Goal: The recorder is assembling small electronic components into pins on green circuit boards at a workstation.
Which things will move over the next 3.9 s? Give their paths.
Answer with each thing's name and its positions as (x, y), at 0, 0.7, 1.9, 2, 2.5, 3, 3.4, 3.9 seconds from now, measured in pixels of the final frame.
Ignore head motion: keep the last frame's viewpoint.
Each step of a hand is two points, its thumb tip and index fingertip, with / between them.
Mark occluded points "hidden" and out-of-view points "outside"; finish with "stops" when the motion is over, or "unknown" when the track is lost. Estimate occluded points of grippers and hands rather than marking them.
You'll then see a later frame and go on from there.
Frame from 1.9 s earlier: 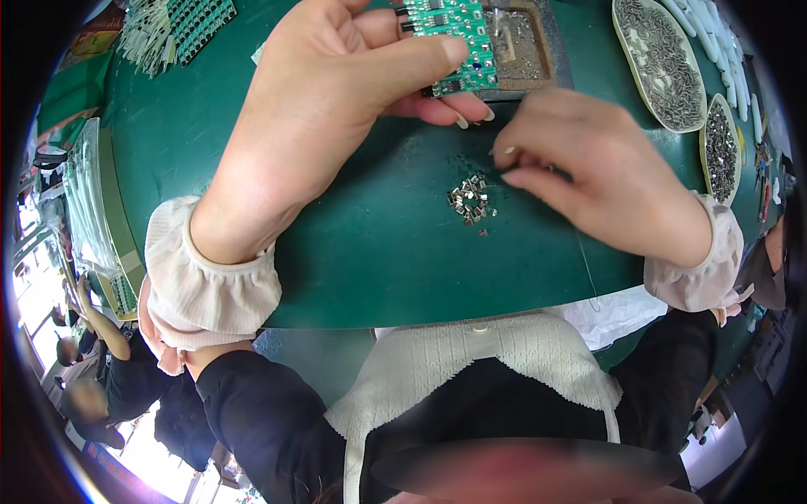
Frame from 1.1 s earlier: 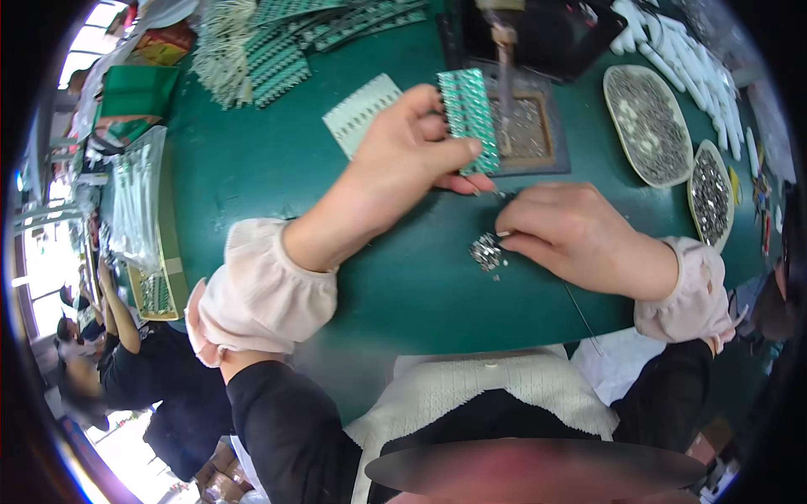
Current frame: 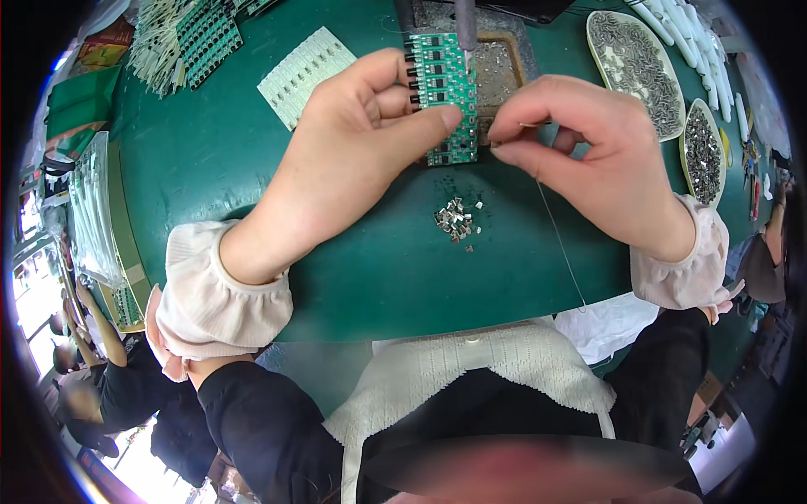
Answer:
green circuit board panel: (445, 100) (446, 107) (405, 121) (404, 123) (403, 97) (437, 83) (434, 69) hidden
thin solder wire: (552, 222) (573, 223) (557, 243) (552, 231) (571, 239) (597, 252) (568, 209) (562, 202)
small metal block: (477, 104) (495, 128) (436, 138) (437, 143) hidden hidden hidden hidden
left hand: (455, 113)/(461, 75) (454, 117)/(465, 91) (414, 128)/(410, 77) (416, 128)/(410, 78) (411, 98)/(405, 54) (445, 95)/(432, 55) (445, 74)/(435, 27) unknown
right hand: (513, 148)/(504, 130) (514, 145)/(503, 108) (483, 154)/(481, 129) (488, 147)/(487, 120) (495, 107)/(501, 110) (525, 109)/(542, 98) (528, 98)/(540, 90) (533, 93)/(543, 78)

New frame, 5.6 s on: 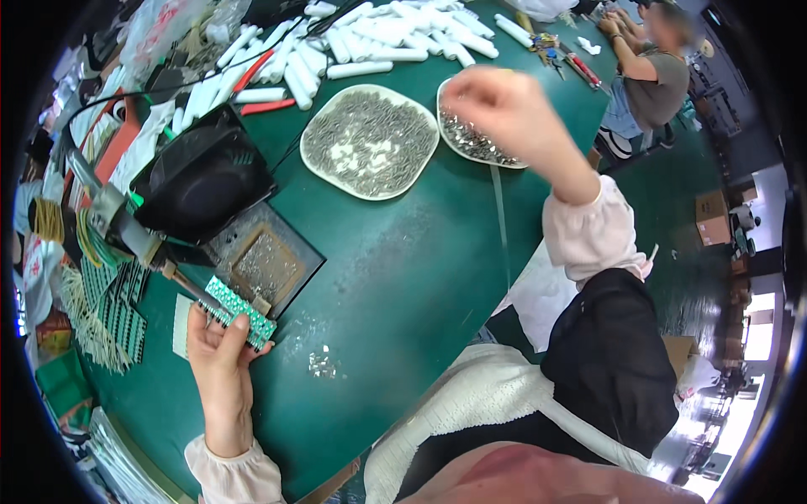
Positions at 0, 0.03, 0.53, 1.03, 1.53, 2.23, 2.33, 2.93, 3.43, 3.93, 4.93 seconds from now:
green circuit board panel: (240, 314) (241, 310) (235, 308) (236, 313) (224, 312) (231, 306) (226, 298) (207, 298) (205, 300) (202, 309) (245, 295)
thin solder wire: (499, 208) (519, 209) (557, 167) (558, 177) hidden hidden hidden (385, 348) (377, 319) (479, 232) (422, 334)
yellow sponge: hidden hidden (526, 75) (542, 52) (355, 282) (309, 382) (309, 377) (232, 340) (220, 318) (298, 201) hidden
small metal block: (261, 305) (263, 302) (255, 301) (255, 305) hidden hidden hidden (225, 279) (221, 280) (220, 289) (271, 285)
left hand: (240, 310)/(225, 287) (240, 309)/(225, 287) (235, 306)/(223, 284) (235, 310)/(219, 284) (225, 312)/(211, 289) (235, 310)/(217, 293) (231, 301)/(216, 288) (212, 299)/(200, 287) (207, 299)/(199, 290) (204, 313)/(195, 299) (239, 292)/(235, 271)
right hand: (452, 117)/(454, 108) (477, 84)/(479, 76) (517, 90)/(525, 87) (517, 74)/(523, 67) (385, 261)/(381, 245) (343, 361)/(341, 354) (349, 348)/(331, 350) (299, 286)/(260, 300) (277, 271)/(262, 264) (403, 124)/(401, 108) (344, 328)/(331, 328)

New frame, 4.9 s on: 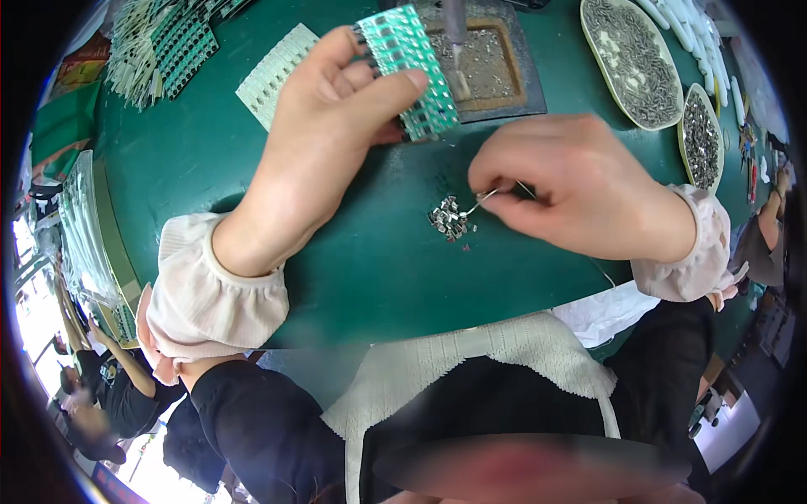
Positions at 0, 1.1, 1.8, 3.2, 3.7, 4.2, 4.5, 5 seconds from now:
green circuit board panel: (409, 73) (436, 114) (439, 116) (399, 92) (430, 74) (438, 73) (429, 85) (418, 82)
thin solder wire: (598, 267) (574, 229) (575, 225) (554, 202) (563, 203) (572, 209) (567, 219) (560, 234)
small metal block: (459, 86) hidden (487, 127) hidden hidden hidden hidden hidden
left hand: (412, 63)/(412, 40) (448, 115)/(454, 81) (451, 121)/(445, 76) (401, 127)/outside (429, 86)/(412, 18) (426, 80)/(407, 12) (430, 88)/(414, 33) (421, 81)/(407, 38)
right hand: (504, 194)/(497, 186) (506, 139)/(498, 122) (508, 141)/(492, 100) (501, 71)/(519, 57) (504, 80)/(523, 58) (527, 89)/(542, 75) (486, 226)/(480, 200) (521, 168)/(512, 151)

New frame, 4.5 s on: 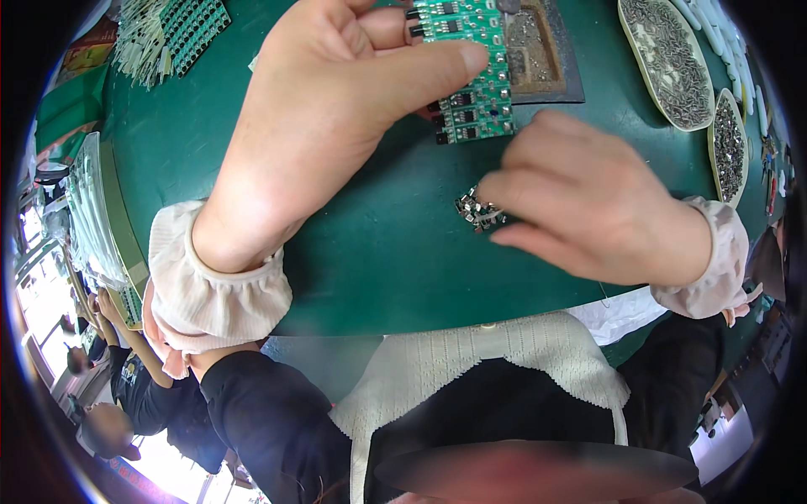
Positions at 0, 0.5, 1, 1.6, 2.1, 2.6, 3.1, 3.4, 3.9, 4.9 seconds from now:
green circuit board panel: (464, 66) (450, 61) (456, 70) (480, 104) (494, 95) (481, 114) (469, 68) (474, 64) stops
thin solder wire: (603, 222) (592, 235) (600, 258) (591, 215) (615, 229) (605, 226) (604, 211) (598, 216) (590, 211) (589, 210)
small metal block: hidden hidden hidden hidden (549, 109) (532, 103) hidden hidden hidden hidden
left hand: (465, 69)/(448, 8) (455, 60)/(438, 14) (460, 72)/(452, 25) (466, 86)/(471, 56) (478, 72)/(489, 47) (471, 114)/(473, 59) (455, 51)/outside (458, 44)/outside stops
right hand: (515, 221)/(512, 194) (555, 162)/(547, 144) (550, 178)/(546, 166) (559, 126)/(550, 103) (576, 134)/(567, 82) (549, 122)/(542, 82) (547, 57)/(560, 44) (556, 59)/(559, 30) (542, 58)/(553, 35) (537, 58)/(550, 41)

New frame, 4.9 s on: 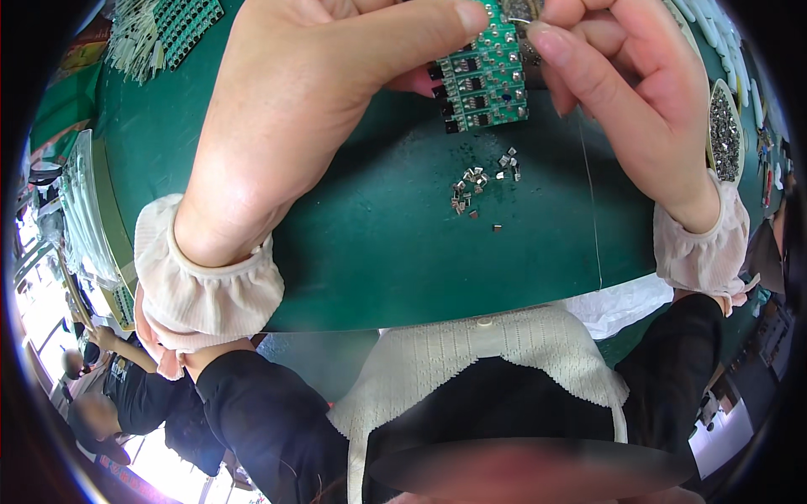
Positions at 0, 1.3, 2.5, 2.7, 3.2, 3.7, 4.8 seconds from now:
green circuit board panel: (477, 48) (463, 56) (428, 103) (426, 102) (455, 116) (466, 97) (465, 65)
thin solder wire: (591, 195) (589, 247) (586, 259) (590, 261) (608, 257) (605, 222) (621, 207)
left hand: (463, 25)/outside (466, 44)/(449, 5) (432, 86)/(426, 62) (424, 76)/(422, 53) (453, 89)/(448, 63) (461, 69)/(456, 37) (475, 40)/outside
right hand: (537, 41)/(550, 25) (529, 159)/(526, 140) (502, 127)/(492, 110) (515, 119)/(507, 102) (513, 108)/(521, 93) (532, 114)/(530, 70) (554, 51)/(571, 51)

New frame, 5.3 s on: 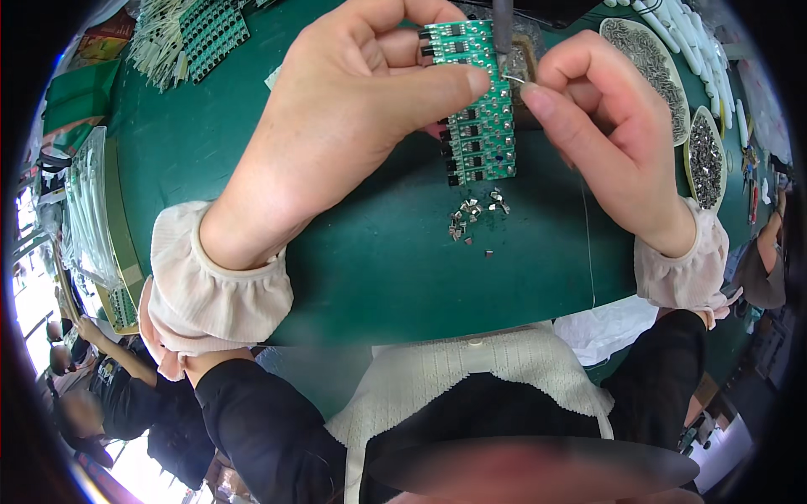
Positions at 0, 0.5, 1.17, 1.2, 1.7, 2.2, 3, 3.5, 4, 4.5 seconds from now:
green circuit board panel: (473, 102) (466, 96) (466, 112) (465, 113) (468, 101) (466, 125) (473, 140) (469, 160) (475, 146) (476, 152)
thin solder wire: (588, 227) (579, 224) (581, 283) (580, 283) (571, 269) (563, 236) (573, 234) (581, 265) (582, 251) (587, 252)
left hand: (465, 84)/(454, 37) (460, 70)/(441, 23) (469, 90)/(450, 39) (469, 92)/(451, 42) (465, 84)/(446, 35) (469, 113)/(460, 75) (477, 115)/(477, 86) (472, 123)/(467, 102) (477, 112)/(469, 85) (490, 125)/(461, 90)
right hand: (536, 98)/(549, 98) (521, 88)/(552, 96) (518, 219)/(519, 197) (518, 217)/(517, 197) (517, 203)/(520, 192) (543, 178)/(533, 164) (524, 135)/(523, 121) (513, 155)/(516, 131) (530, 143)/(532, 111) (528, 136)/(525, 100)

